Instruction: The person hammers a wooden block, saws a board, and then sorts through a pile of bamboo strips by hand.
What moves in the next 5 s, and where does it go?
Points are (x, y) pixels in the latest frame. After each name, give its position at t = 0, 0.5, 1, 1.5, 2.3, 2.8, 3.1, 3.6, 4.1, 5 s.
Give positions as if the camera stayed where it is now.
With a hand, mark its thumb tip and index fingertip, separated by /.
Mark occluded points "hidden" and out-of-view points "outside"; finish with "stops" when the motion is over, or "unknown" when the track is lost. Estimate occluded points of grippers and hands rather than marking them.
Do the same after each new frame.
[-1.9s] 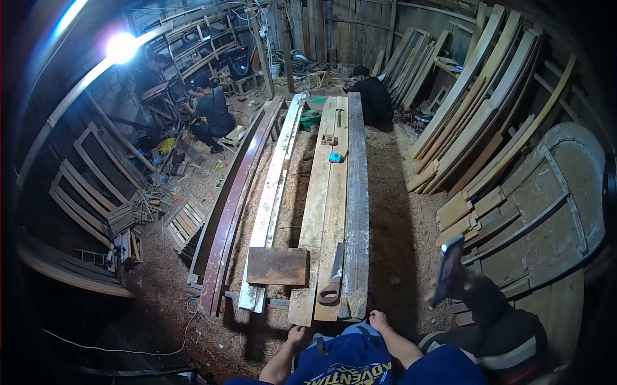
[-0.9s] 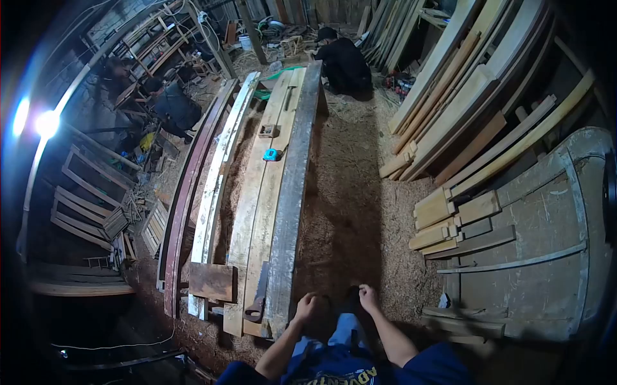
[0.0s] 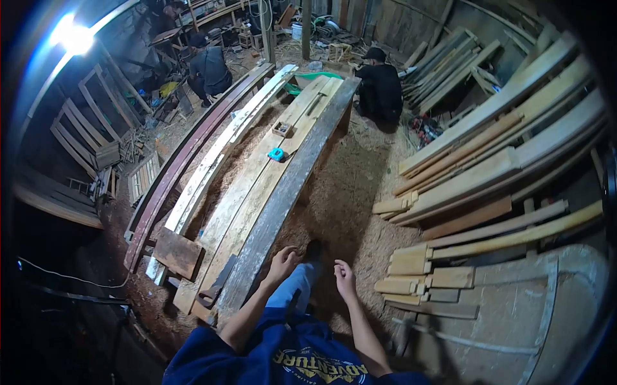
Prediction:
small wooden nail box: (282, 129) (282, 129) (282, 129) (282, 129) (283, 130) (271, 135) (260, 171) (251, 188) stops
hammer: (314, 103) (314, 103) (314, 103) (314, 103) (314, 99) (300, 107) (269, 143) (265, 173) stops
left hand: (294, 250)/(298, 246) (295, 177)/(296, 176) (294, 143)/(292, 143) (299, 113)/(292, 112) (289, 126)/(275, 118) (274, 130)/(258, 125) (261, 166)/(243, 160) (258, 188)/(241, 184) (267, 177)/(252, 178) (268, 180)/(256, 183)
right hand: (335, 263)/(336, 258) (333, 191)/(333, 188) (319, 135)/(318, 133) (309, 103)/(306, 101) (306, 107)/(309, 95) (303, 114)/(303, 108) (277, 144)/(274, 139) (279, 175)/(271, 166) (278, 153)/(272, 148) (264, 159)/(257, 150)

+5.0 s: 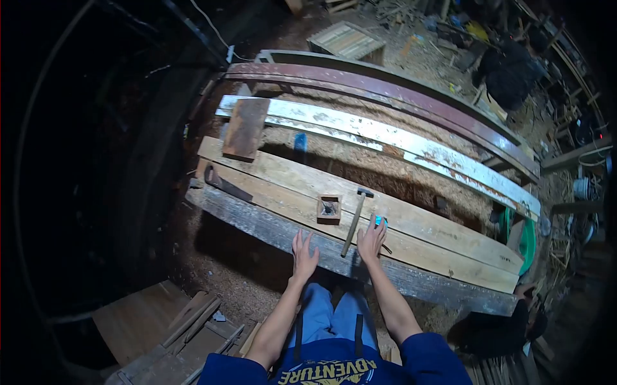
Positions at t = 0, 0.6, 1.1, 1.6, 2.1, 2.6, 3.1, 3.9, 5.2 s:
hand saw: (227, 185) (227, 185) (227, 185) (227, 185) (229, 187) (220, 180) (186, 201) (272, 200) (308, 202)
left hand: (317, 246)/(311, 230) (246, 254)/(237, 240) (184, 250)/(179, 240) (171, 213)/(168, 205) (185, 174)/(185, 165) (187, 172)/(185, 163) (174, 209)/(169, 194) (243, 224)/(247, 205) (191, 212)/(188, 200)
right hand: (363, 228)/(376, 213) (291, 260)/(293, 246) (206, 239)/(207, 227) (191, 194)/(195, 183) (208, 166)/(205, 158) (199, 167)/(199, 160) (165, 215)/(160, 205) (248, 231)/(254, 218) (225, 208)/(225, 195)

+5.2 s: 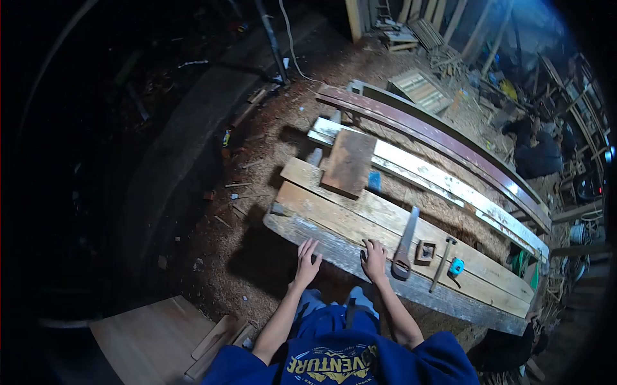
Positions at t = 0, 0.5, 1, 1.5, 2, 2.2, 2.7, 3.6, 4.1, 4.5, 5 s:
left hand: (320, 253)/(317, 239) (210, 248)/(206, 238) (195, 175)/(195, 168) (216, 112)/(220, 108) (262, 63)/(266, 60) (273, 53)/(277, 52) (313, 24)/(316, 23) (381, 2)/(383, 3) (408, 5)/(410, 6) (425, 6)/(427, 7) (440, 14)/(442, 15)
right hand: (361, 251)/(364, 237) (238, 233)/(235, 219) (223, 172)/(226, 162) (241, 119)/(247, 110) (274, 71)/(281, 68) (284, 59)/(291, 56) (334, 23)/(340, 22) (387, 6)/(391, 7) (421, 10)/(425, 11) (430, 12)/(434, 14) (442, 17)/(445, 19)

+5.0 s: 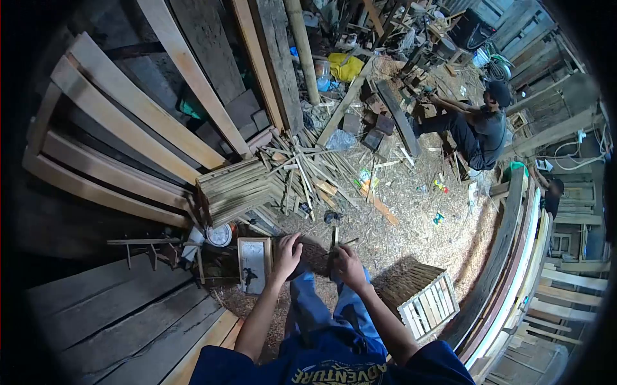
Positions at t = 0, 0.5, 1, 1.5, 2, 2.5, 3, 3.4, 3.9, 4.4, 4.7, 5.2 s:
bunch of bamboo strips: hidden hidden hidden (306, 176) (308, 173) (301, 172) (296, 186) (304, 184) (303, 191) (306, 193) (298, 203) (288, 210)
left hand: (301, 242)/(298, 231) (304, 216)/(301, 209) (310, 198)/(308, 189) (306, 192)/(303, 184) (305, 195)/(303, 187) (307, 194)/(304, 184) (304, 193)/(307, 188) (312, 200)/(316, 198) (311, 198)/(312, 194) (315, 201)/(317, 196) (303, 206)/(307, 202) (296, 211)/(298, 208)
right hand: (337, 260)/(337, 246) (322, 218)/(320, 209) (314, 203)/(316, 194) (311, 198)/(315, 192) (319, 193)/(319, 194) (321, 198)/(320, 197) (323, 206)/(320, 199) (318, 204)/(320, 200) (320, 206)/(322, 204) (319, 203)/(323, 204) (315, 206)/(319, 207) (306, 204)/(308, 199)

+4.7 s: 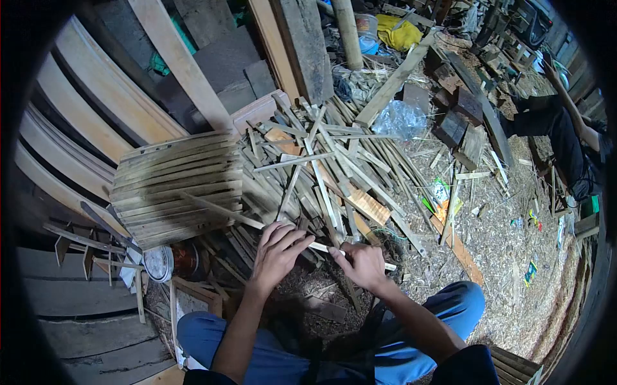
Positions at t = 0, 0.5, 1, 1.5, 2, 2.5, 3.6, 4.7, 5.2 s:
bunch of bamboo strips: (287, 234) (272, 246) (253, 243) (225, 251) (219, 258) (211, 258) (266, 250) (303, 264) (297, 260)
left hand: (300, 245)/(311, 235) (288, 252)/(295, 245) (275, 249)/(283, 243) (258, 249)/(263, 242) (248, 255)/(254, 249) (237, 258)/(243, 246) (278, 255)/(287, 248) (304, 268)/(305, 253) (291, 261)/(298, 250)
right hand: (332, 249)/(344, 252) (317, 239)/(323, 227) (315, 232)/(320, 213) (283, 222)/(277, 203) (271, 225)/(274, 196) (275, 214)/(274, 191) (340, 241)/(350, 218) (335, 267)/(328, 253) (315, 275)/(314, 246)

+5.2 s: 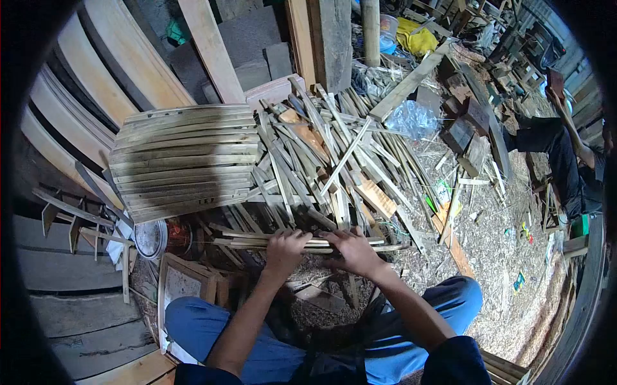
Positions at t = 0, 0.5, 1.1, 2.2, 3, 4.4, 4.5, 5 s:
bunch of bamboo strips: (307, 244) (278, 236) (289, 237) (295, 230) (304, 238) (319, 244) (321, 246) (316, 247)
flat orange-brown wooden board: (342, 166) (342, 166) (334, 172) (341, 184) (330, 197) (350, 217) (348, 233) (336, 233)
left hand: (300, 244)/(308, 234) (281, 236)/(288, 225) (290, 240)/(300, 230) (295, 230)/(304, 220) (305, 237)/(314, 228) (323, 241)/(333, 228) (326, 239)/(339, 221) (321, 235)/(336, 216)
right hand: (325, 260)/(325, 230) (341, 198)/(349, 179) (360, 218)/(371, 187) (374, 221)/(376, 210) (372, 233)/(377, 214) (381, 256)/(383, 228) (376, 260)/(375, 226) (367, 264)/(364, 226)

